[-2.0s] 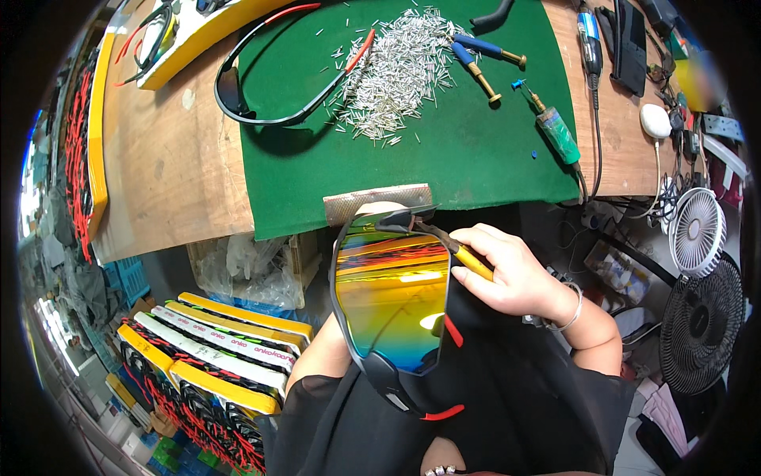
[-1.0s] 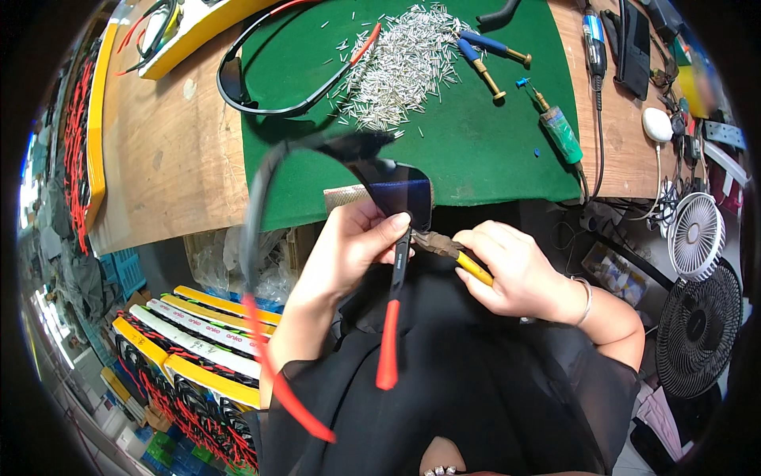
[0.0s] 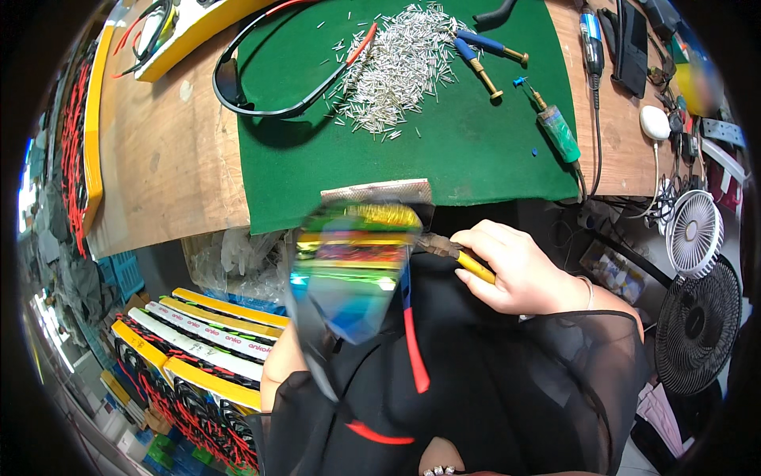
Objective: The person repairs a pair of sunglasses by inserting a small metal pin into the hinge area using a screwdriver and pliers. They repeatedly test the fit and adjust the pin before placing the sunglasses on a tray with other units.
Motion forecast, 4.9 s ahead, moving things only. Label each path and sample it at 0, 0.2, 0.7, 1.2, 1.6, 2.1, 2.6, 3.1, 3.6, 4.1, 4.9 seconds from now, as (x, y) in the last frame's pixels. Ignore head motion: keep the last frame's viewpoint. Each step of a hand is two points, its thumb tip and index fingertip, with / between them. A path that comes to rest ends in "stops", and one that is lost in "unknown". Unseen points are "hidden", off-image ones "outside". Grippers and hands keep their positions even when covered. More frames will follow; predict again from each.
black sunglasses with mirrored lens and red tips: (354, 262) (391, 288) (347, 223) (309, 276) (324, 239) (339, 220) (342, 200) (341, 198) (347, 184) (347, 153) (348, 151)
left hand: (392, 222)/(395, 220) (400, 243)/(402, 229) (404, 232)/(402, 221) (349, 200)/(351, 191) (384, 218)/(384, 208) (389, 216)/(393, 206) (392, 209)/(395, 200) (392, 209)/(396, 203) (394, 214)/(398, 211) (401, 214)/(402, 216) (394, 214)/(399, 225)
right hand: (463, 275)/(457, 244) (465, 284)/(454, 254) (463, 284)/(458, 255) (484, 277)/(479, 249) (462, 279)/(454, 248) (458, 273)/(451, 246) (459, 274)/(452, 247) (457, 274)/(451, 251) (459, 275)/(454, 250) (465, 276)/(459, 244) (465, 264)/(459, 236)

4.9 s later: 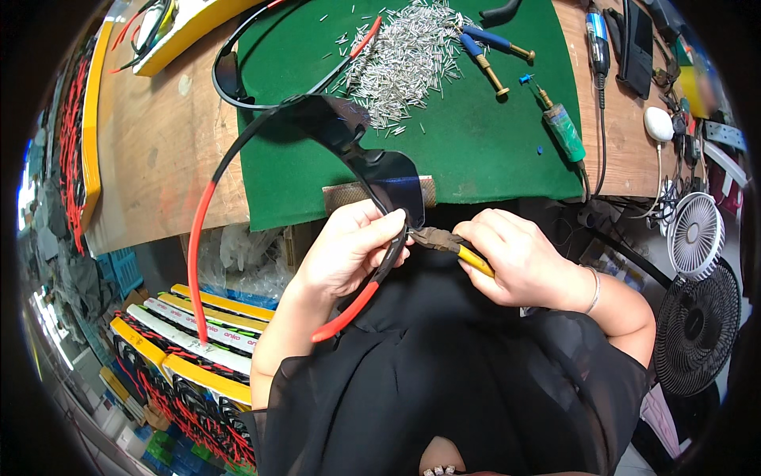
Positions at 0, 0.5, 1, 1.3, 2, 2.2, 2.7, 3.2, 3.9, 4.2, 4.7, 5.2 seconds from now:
black sunglasses with mirrored lens and red tips: (351, 145) (323, 221) (345, 196) (367, 260) (351, 188) (371, 244) (352, 161) (356, 147) (351, 220) (370, 245) (352, 180) (376, 260)
left hand: (398, 210)/(402, 221) (401, 215)/(402, 207) (397, 219)/(403, 213) (395, 221)/(401, 216) (401, 218)/(405, 218) (390, 223)/(395, 212) (399, 219)/(403, 220) (406, 220)/(407, 224) (392, 223)/(395, 210) (389, 233)/(396, 219) (399, 221)/(403, 219) (388, 229)/(396, 220)
right hand: (468, 261)/(463, 233) (470, 262)/(464, 233) (470, 270)/(463, 239) (466, 277)/(459, 252) (471, 274)/(464, 245) (468, 279)/(463, 252) (469, 272)/(463, 243) (469, 275)/(463, 247) (467, 281)/(459, 252) (464, 285)/(458, 268) (465, 281)/(462, 256) (467, 281)/(460, 252)

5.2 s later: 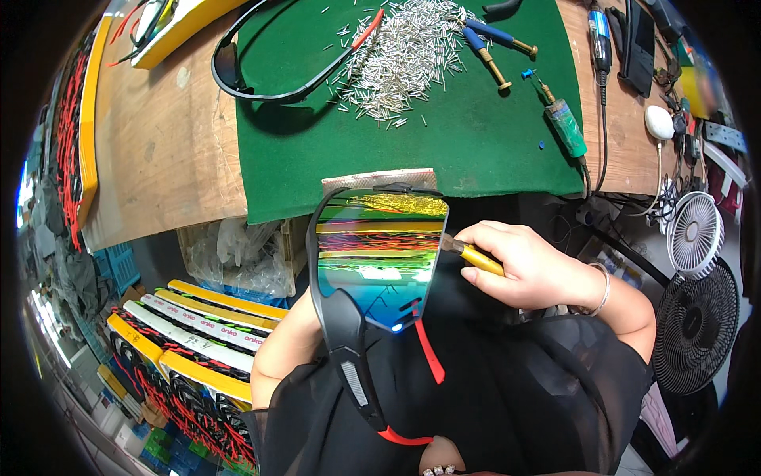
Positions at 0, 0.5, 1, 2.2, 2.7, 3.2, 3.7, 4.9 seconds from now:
black sunglasses with mirrored lens and red tips: (378, 252) (357, 148) (361, 247) (380, 264) (336, 219) (383, 279) (372, 282) (384, 269)

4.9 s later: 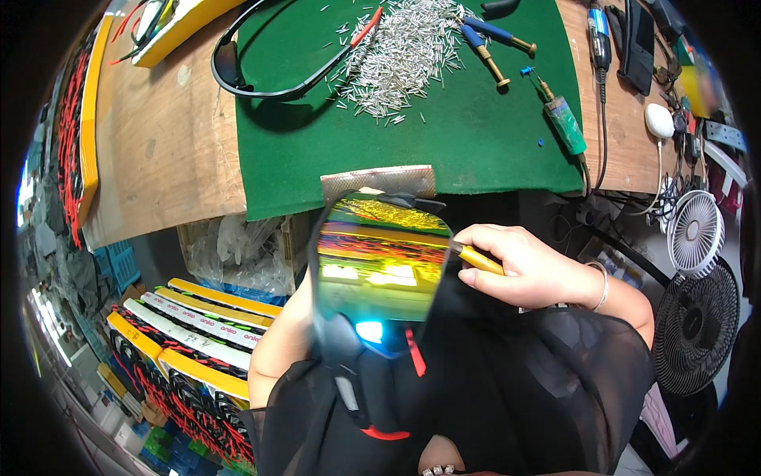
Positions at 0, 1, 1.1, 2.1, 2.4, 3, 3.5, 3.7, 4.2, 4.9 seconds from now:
black sunglasses with mirrored lens and red tips: (380, 268) (401, 265) (406, 268) (358, 141) (360, 236) (372, 244) (358, 147) (355, 232) (382, 261) (391, 266)
left hand: (384, 226)/(394, 215) (384, 228)/(399, 218) (382, 232)/(397, 219) (403, 218)/(406, 223) (397, 224)/(397, 214) (385, 228)/(396, 214) (401, 217)/(403, 225) (397, 218)/(400, 208) (399, 233)/(395, 210) (372, 224)/(386, 216)
right hand: (466, 278)/(458, 250) (467, 277)/(463, 257) (467, 277)/(463, 257) (468, 276)/(462, 246) (469, 279)/(462, 247) (464, 282)/(457, 254) (469, 268)/(463, 238) (470, 271)/(462, 239) (472, 278)/(464, 264) (470, 279)/(467, 263)

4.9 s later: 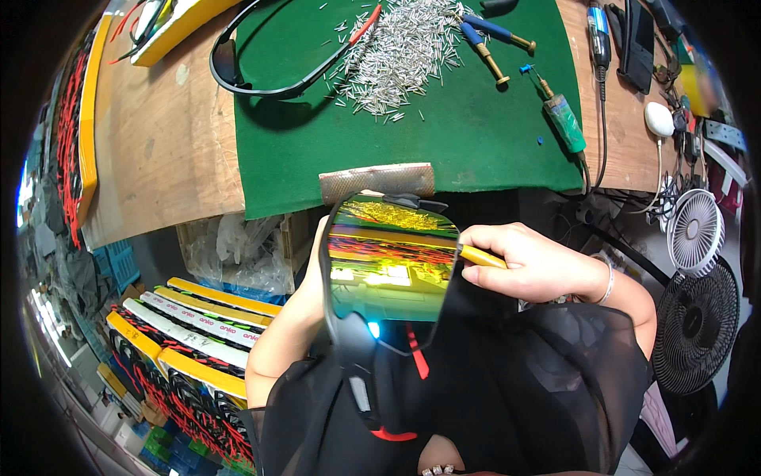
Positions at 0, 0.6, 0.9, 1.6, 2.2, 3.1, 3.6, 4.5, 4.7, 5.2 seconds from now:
black sunglasses with mirrored lens and red tips: (390, 264) (389, 249) (356, 150) (389, 247) (377, 263) (370, 270) (350, 250) (384, 259) (351, 143) (384, 263)
left hand: (372, 222)/(386, 213) (393, 222)/(397, 213) (407, 212)/(403, 220) (390, 218)/(394, 209) (393, 221)/(392, 210) (383, 221)/(388, 209) (377, 227)/(380, 217) (385, 218)/(396, 211) (399, 210)/(402, 207) (383, 230)/(388, 208)
right hand: (470, 278)/(467, 262) (465, 277)/(458, 262) (469, 268)/(464, 238) (467, 277)/(454, 265) (469, 277)/(459, 247) (471, 276)/(462, 246) (470, 279)/(458, 245) (468, 276)/(458, 252) (467, 270)/(459, 243) (467, 278)/(458, 257)

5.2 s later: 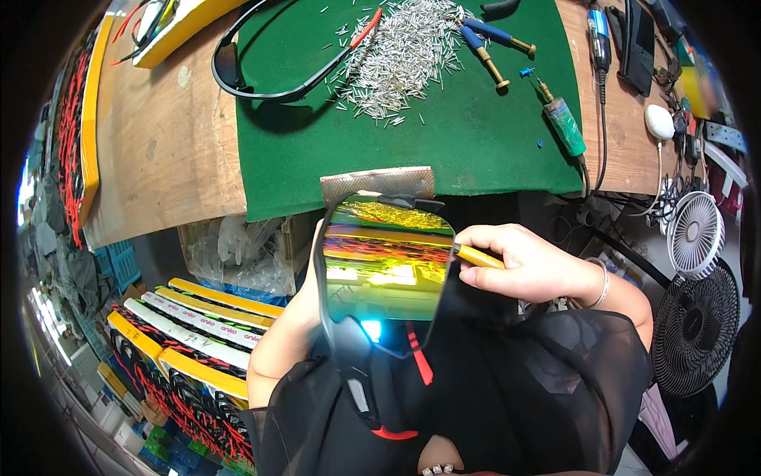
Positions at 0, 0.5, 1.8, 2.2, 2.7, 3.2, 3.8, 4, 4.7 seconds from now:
black sunglasses with mirrored lens and red tips: (385, 264) (343, 189) (372, 234) (347, 189) (386, 252) (360, 164) (357, 154) (359, 175) (363, 161)
left hand: (384, 231)/(389, 210) (394, 213)/(396, 204) (382, 220)/(390, 210) (398, 215)/(399, 205) (384, 224)/(396, 209) (402, 213)/(403, 214) (402, 213)/(403, 210) (404, 217)/(404, 209) (409, 213)/(411, 213)
right hand: (466, 279)/(458, 259) (465, 271)/(459, 241) (461, 279)/(454, 251) (462, 277)/(456, 249) (462, 277)/(456, 250) (469, 261)/(462, 231) (473, 265)/(463, 235) (474, 265)/(465, 235) (479, 255)/(472, 228)

